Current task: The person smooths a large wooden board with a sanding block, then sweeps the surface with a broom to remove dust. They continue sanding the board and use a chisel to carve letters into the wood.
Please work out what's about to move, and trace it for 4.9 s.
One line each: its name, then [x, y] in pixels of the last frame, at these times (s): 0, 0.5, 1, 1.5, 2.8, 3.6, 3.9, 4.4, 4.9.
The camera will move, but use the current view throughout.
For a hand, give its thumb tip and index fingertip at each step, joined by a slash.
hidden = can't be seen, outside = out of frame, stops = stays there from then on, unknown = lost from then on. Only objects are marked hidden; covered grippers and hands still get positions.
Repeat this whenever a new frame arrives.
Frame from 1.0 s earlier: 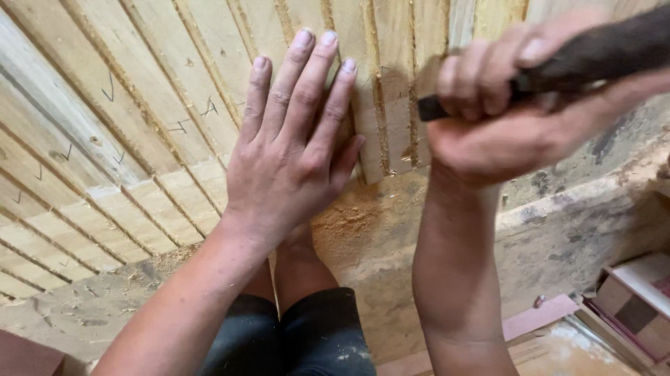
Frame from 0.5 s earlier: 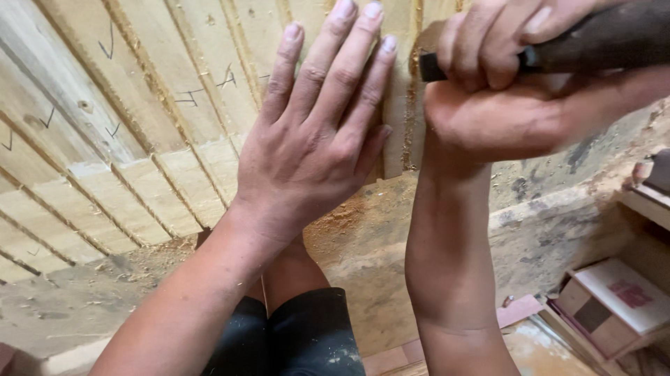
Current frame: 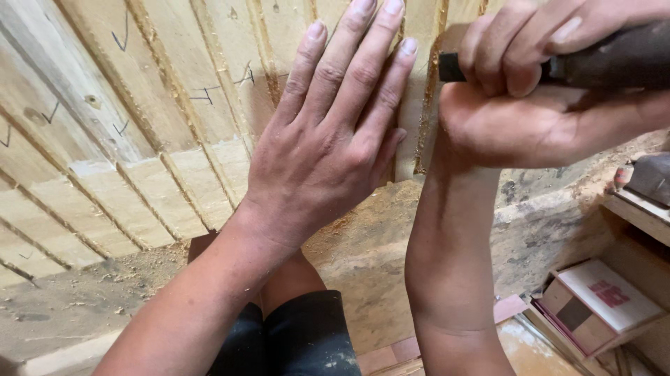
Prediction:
chisel with dark wooden handle: [586, 65] [594, 83] [612, 87] [627, 125] [632, 157] [634, 168] [647, 186] outside outside
left hand: [400, 121]/[404, 40] [406, 120]/[413, 36] [407, 115]/[417, 35] [413, 106]/[426, 31] [413, 109]/[426, 38] [430, 116]/[445, 35] unknown
right hand: outside/[556, 51] outside/[558, 70] outside/[579, 76] outside outside outside outside outside outside

